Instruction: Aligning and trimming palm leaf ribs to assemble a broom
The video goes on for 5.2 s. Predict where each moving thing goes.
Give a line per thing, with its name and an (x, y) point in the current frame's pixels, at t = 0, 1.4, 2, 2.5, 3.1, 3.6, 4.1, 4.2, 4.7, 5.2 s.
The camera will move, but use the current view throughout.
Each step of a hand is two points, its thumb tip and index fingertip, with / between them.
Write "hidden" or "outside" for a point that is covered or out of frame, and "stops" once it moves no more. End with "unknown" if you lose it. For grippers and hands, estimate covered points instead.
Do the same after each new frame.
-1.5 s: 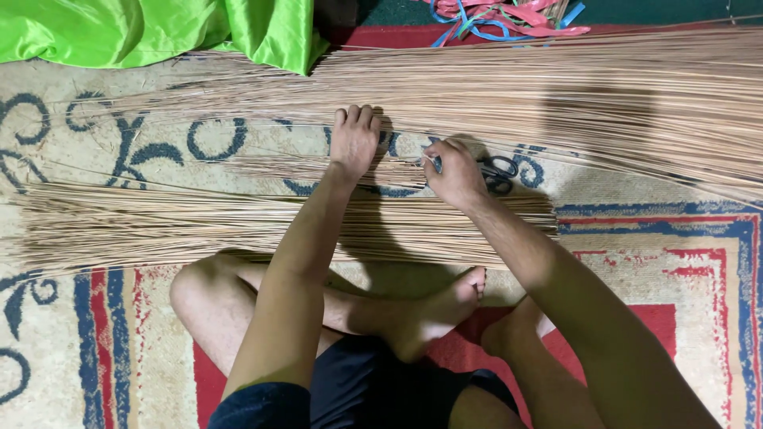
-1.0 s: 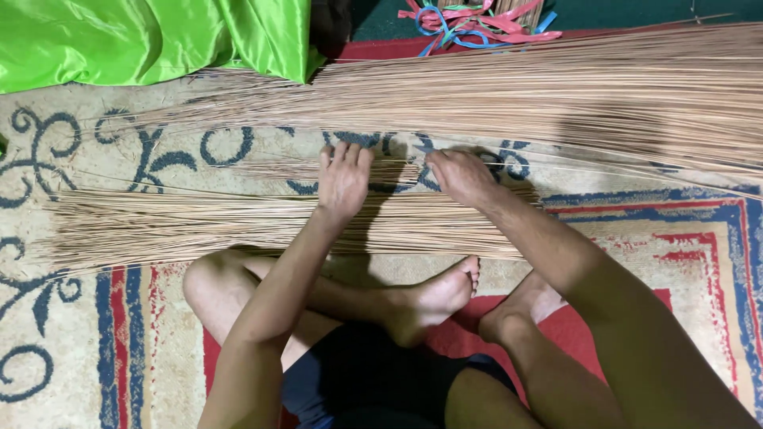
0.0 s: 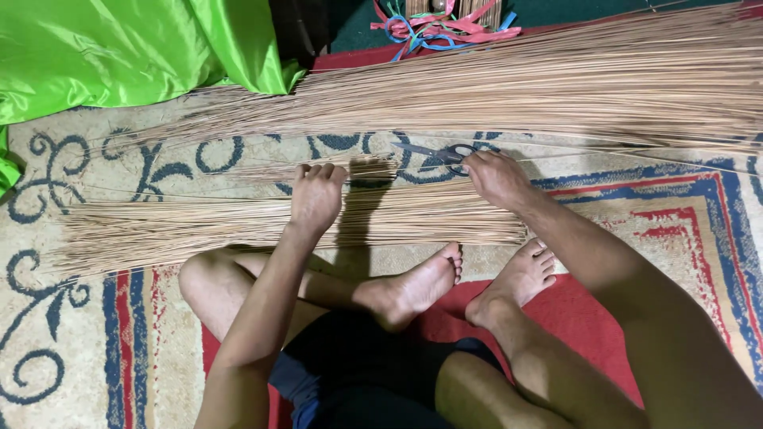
small bunch of palm ribs: (387, 161) (358, 191) (331, 202) hidden hidden (324, 201) (323, 200) (322, 203) stops
left hand: (345, 180)/(341, 181) (402, 199)/(410, 198) (433, 203)/(442, 201) (453, 206)/(458, 201) (448, 204)/(453, 201) (451, 180)/(455, 180) (449, 183)/(457, 178) (441, 184)/(448, 183) (434, 185)/(441, 189) (443, 194)/(446, 198)
right hand: (467, 169)/(466, 167) (470, 195)/(467, 193) (500, 194)/(496, 192) (520, 202)/(517, 199) (517, 199)/(513, 192) (516, 172)/(525, 160) (522, 166)/(529, 155) (527, 164)/(535, 154) (532, 162)/(544, 151) (489, 176)/(484, 161)

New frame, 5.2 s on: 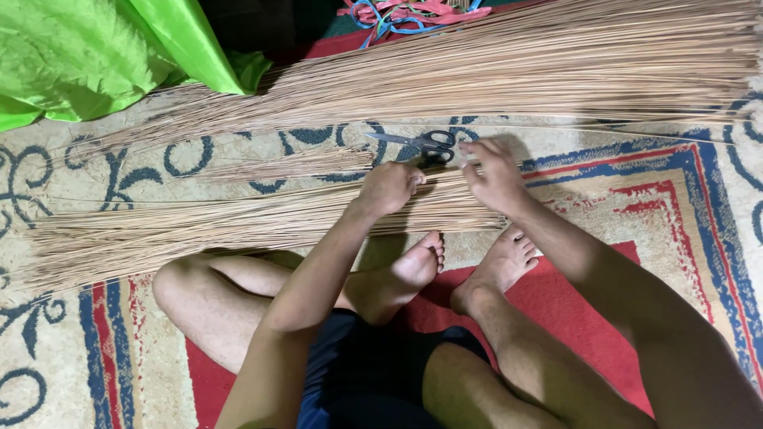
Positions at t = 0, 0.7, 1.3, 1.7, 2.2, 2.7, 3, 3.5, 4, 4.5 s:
small bunch of palm ribs: (292, 203) (318, 185) (326, 183) (339, 187) (338, 184) (335, 187) (322, 196) (296, 199) (282, 192) (286, 178)
left hand: (418, 183)/(422, 187) (376, 196)/(382, 193) (367, 194)/(373, 190) (395, 197)/(401, 194) (363, 195)/(372, 193) (359, 199)/(365, 193) (376, 207)/(387, 201) (326, 202)/(337, 198) (325, 207)/(325, 199) (315, 182)/(309, 167)
right hand: (462, 161)/(456, 146) (467, 189)/(461, 188) (478, 180)/(476, 178) (430, 196)/(428, 192) (463, 184)/(461, 180) (474, 187)/(468, 181) (425, 201)/(421, 201) (415, 192)/(412, 192) (346, 188)/(343, 190) (340, 184)/(342, 195)

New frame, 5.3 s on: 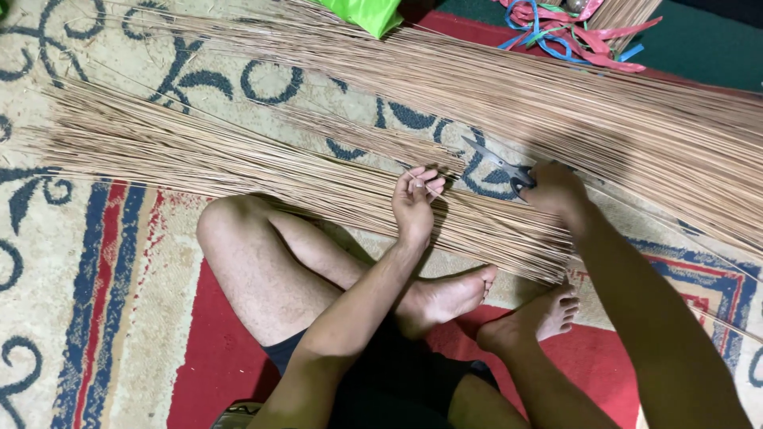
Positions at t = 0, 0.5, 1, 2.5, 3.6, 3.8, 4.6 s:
black-handled scissors: (509, 169) (491, 164) (481, 170) (474, 168) (458, 177) (457, 177) (504, 166)
left hand: (417, 181)/(420, 168) (418, 177)/(425, 166) (422, 177)/(429, 166) (429, 176)/(438, 163) (426, 187)/(431, 173) (425, 190)/(429, 176) (421, 176)/(425, 166)
right hand: (519, 195)/(531, 187) (495, 198)/(507, 178) (496, 192)/(505, 182) (488, 187)/(504, 182) (473, 195)/(497, 190) (471, 196)/(486, 185) (495, 199)/(485, 199)

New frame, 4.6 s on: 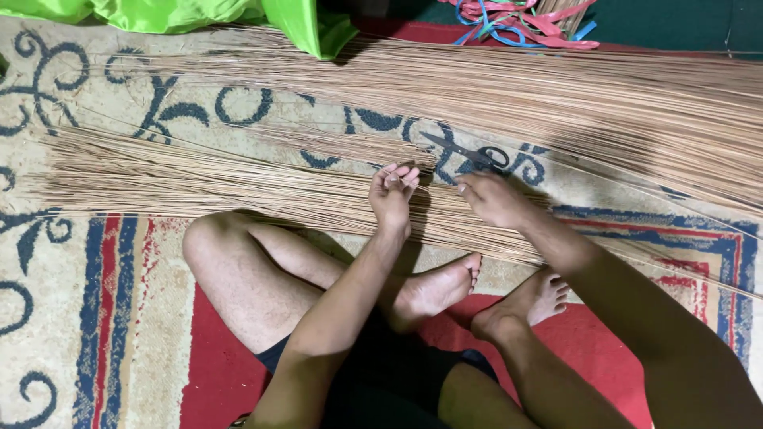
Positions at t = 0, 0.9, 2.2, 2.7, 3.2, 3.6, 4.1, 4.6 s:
left hand: (390, 176)/(393, 165) (428, 205)/(442, 192) (395, 201)/(396, 198) (398, 212)/(413, 208) (398, 213)/(410, 211) (394, 214)/(409, 205) (399, 224)/(406, 208) (399, 207)/(401, 191)
right hand: (462, 188)/(455, 189) (461, 200)/(456, 200) (499, 213)/(495, 208) (493, 225)/(485, 213) (492, 225)/(482, 215) (492, 225)/(485, 214) (514, 208)/(514, 196) (469, 170)/(474, 160)

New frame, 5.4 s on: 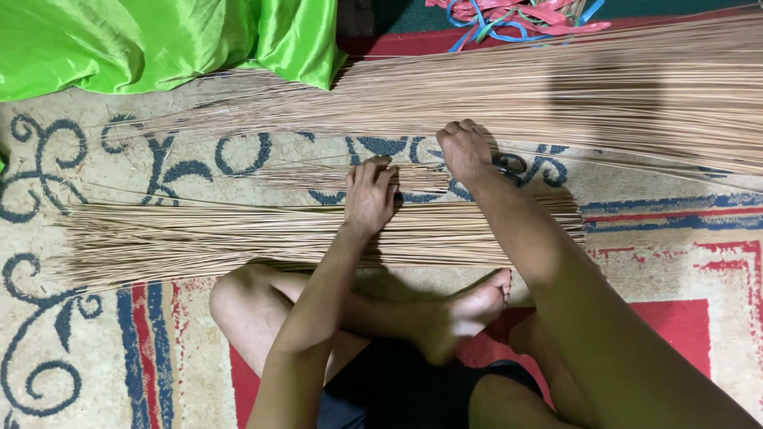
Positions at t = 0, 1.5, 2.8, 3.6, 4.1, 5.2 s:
small bunch of palm ribs: (435, 135) (439, 222) (397, 229) (377, 230) (359, 226) hidden
left hand: (396, 189)/(393, 172) (408, 232)/(408, 231) (460, 244)/(462, 241) (474, 245)/(478, 240) (468, 234)/(467, 232) (481, 246)/(481, 242)
right hand: (444, 146)/(447, 145) (517, 232)/(508, 231) (485, 244)/(480, 241) (496, 246)/(490, 243) (572, 227)/(560, 225) (574, 240)/(571, 237)

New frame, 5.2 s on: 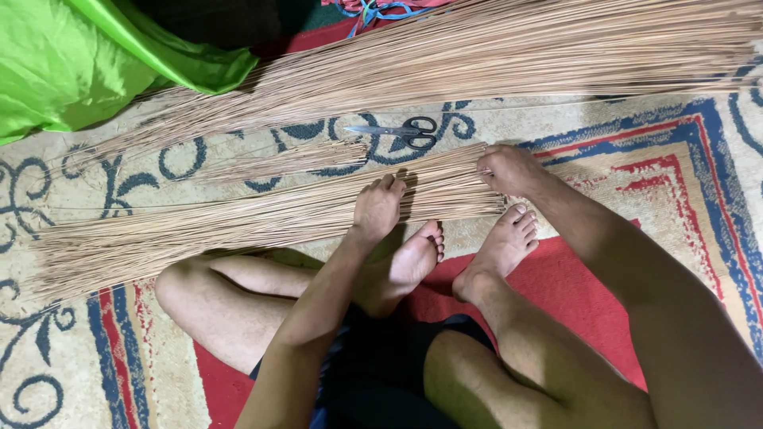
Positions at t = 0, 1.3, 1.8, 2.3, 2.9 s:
left hand: (400, 198)/(399, 194) (389, 172)/(394, 172) stops
right hand: (484, 177)/(483, 176) (477, 134)/(486, 116) (476, 126)/(493, 103) stops

